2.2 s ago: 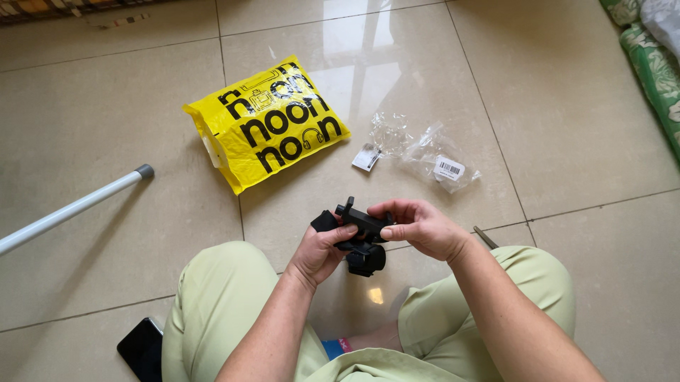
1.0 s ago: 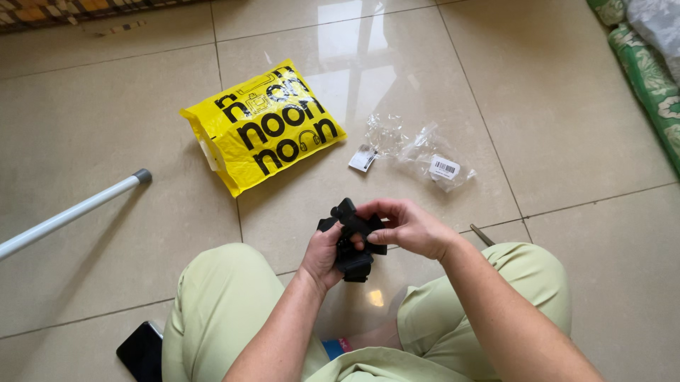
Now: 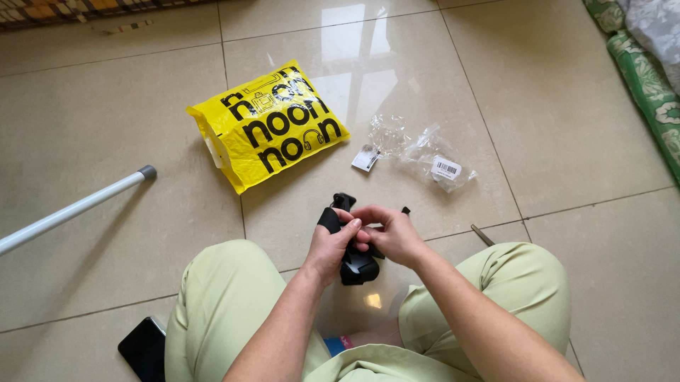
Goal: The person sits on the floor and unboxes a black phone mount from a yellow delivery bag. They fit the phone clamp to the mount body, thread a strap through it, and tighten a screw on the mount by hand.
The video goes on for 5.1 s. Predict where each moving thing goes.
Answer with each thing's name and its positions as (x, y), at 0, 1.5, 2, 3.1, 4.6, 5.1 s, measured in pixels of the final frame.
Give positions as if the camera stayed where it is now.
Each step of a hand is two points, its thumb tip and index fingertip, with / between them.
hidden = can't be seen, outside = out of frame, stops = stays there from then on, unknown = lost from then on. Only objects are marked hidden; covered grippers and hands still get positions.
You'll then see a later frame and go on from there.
black phone clamp: (344, 207) (372, 204) (360, 193) (317, 187) (361, 227) (364, 229)
black strap with mount base: (356, 261) (336, 229) (350, 191) stops
left hand: (357, 221)/(353, 223) (340, 222)/(314, 234) (362, 210)/(351, 199) (306, 192)/(311, 191) (372, 234)/(360, 222) (371, 231)/(362, 221)
right hand: (358, 232)/(352, 218) (366, 216)/(384, 195) (363, 211)/(386, 183) (374, 212)/(372, 190) (370, 208)/(365, 190) (376, 206)/(372, 183)

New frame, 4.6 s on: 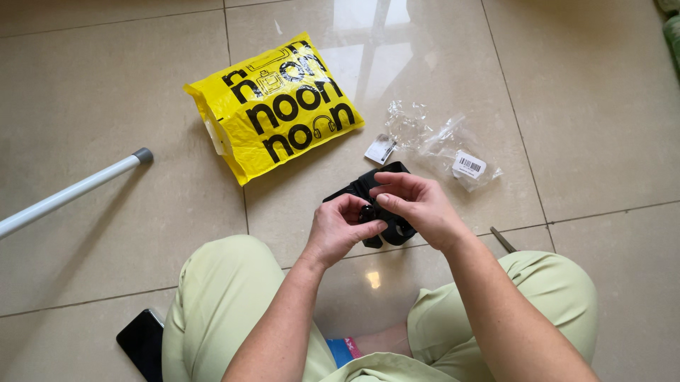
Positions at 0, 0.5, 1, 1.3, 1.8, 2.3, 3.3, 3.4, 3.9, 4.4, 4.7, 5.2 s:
right hand: (382, 198)/(377, 178) (389, 197)/(385, 172) (388, 199)/(387, 182) (389, 202)/(389, 180) (394, 215)/(388, 170) (396, 208)/(391, 176) (397, 203)/(391, 172) (399, 202)/(393, 172) (400, 217)/(388, 182) (397, 198)/(390, 188) (397, 202)/(389, 184) (397, 202)/(391, 177)

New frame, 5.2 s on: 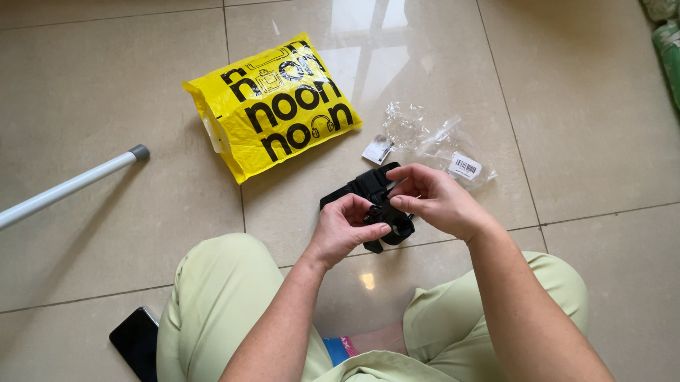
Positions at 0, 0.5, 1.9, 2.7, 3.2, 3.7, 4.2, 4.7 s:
left hand: (385, 229)/(374, 213) (385, 228)/(374, 211) (376, 216)/(375, 204) (366, 209)/(376, 197) (358, 205)/(371, 190) (360, 205)/(372, 187) stops
right hand: (393, 202)/(387, 178) (396, 200)/(392, 177) (401, 194)/(393, 169) (391, 190)/(385, 188) (395, 191)/(386, 174) (395, 192)/(389, 161) (395, 191)/(392, 159) (394, 186)/(391, 160)

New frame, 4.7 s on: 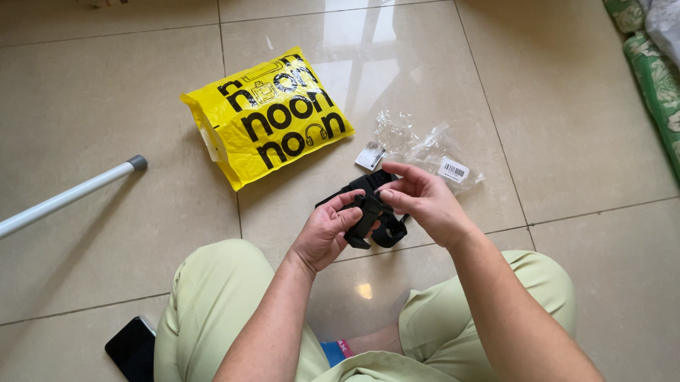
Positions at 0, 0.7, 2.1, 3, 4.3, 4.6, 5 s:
black phone clamp: (364, 219) (365, 215) (370, 213) (363, 197) (368, 194) (372, 196) (375, 200)
left hand: (356, 211)/(364, 193) (364, 213)/(363, 193) (375, 218)/(369, 197) (367, 205)/(354, 194) (380, 211)/(363, 210) (380, 214)/(363, 216) (373, 219)/(364, 212)
right hand: (385, 193)/(382, 167) (380, 195)/(381, 179) (379, 194)/(386, 199) (376, 210)/(366, 187) (377, 213)/(385, 179) (379, 203)/(373, 192) (384, 192)/(378, 197)

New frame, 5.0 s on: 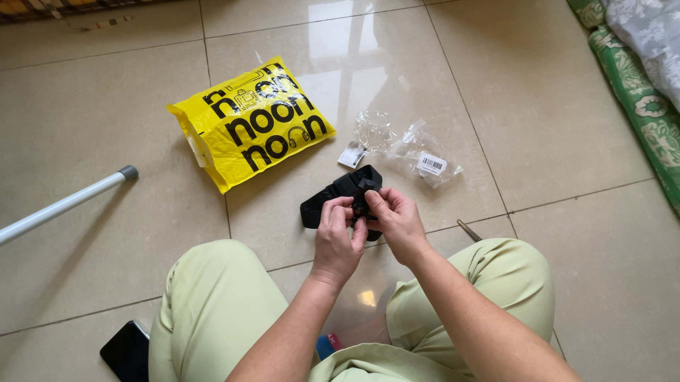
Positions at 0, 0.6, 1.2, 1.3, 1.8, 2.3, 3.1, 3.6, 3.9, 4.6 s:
black phone clamp: (362, 202) (386, 186) (386, 197) (384, 200) (384, 211) (393, 180) (371, 193) (363, 196) (361, 198) (364, 194)
black strap with mount base: (339, 196) (339, 196) (350, 204) (352, 206) (347, 212) (360, 227) (352, 238) (351, 235) (352, 238) (360, 229)
left hand: (361, 220)/(353, 214) (344, 217)/(334, 211) (345, 233)/(341, 208) (344, 231)/(343, 212) (333, 244)/(342, 227) (333, 235)/(347, 233) (337, 230)/(347, 222) (336, 226)/(343, 220) (335, 225)/(342, 218) (346, 236)/(356, 223)
right hand: (371, 194)/(366, 198) (392, 179)/(390, 179) (395, 190)/(393, 194) (392, 194)/(390, 199) (393, 202)/(387, 206) (404, 172)/(403, 177) (374, 196)/(373, 191) (366, 202)/(367, 197) (362, 201)/(365, 198) (371, 193)/(372, 189)

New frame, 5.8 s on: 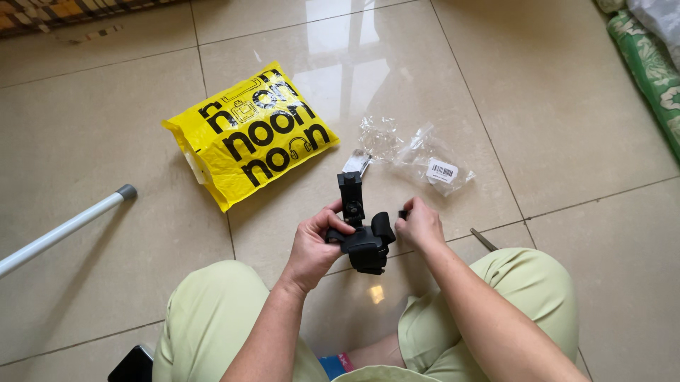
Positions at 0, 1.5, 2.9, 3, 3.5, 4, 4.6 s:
black phone clamp: (352, 197) (332, 186) (350, 181) (351, 183) (360, 189) (362, 194) (362, 201)
black strap with mount base: (364, 246) (349, 239) (363, 235) (364, 237) (370, 250) (372, 251) (375, 253)
thumb screw with black knob: (403, 214) (363, 202) (373, 201) (375, 202) (383, 209) (384, 214) (381, 217)
left hand: (356, 243)/(350, 235) (340, 235)/(333, 225) (355, 230)/(351, 221) (356, 231)/(352, 221) (361, 237)/(356, 227) (365, 242)/(347, 179) (368, 246)/(356, 186)
right hand: (399, 220)/(409, 207) (371, 205)/(370, 195) (394, 203)/(387, 187) (395, 198)/(387, 188) (403, 196)/(396, 200) (395, 201)/(397, 213) (394, 210)/(394, 201)

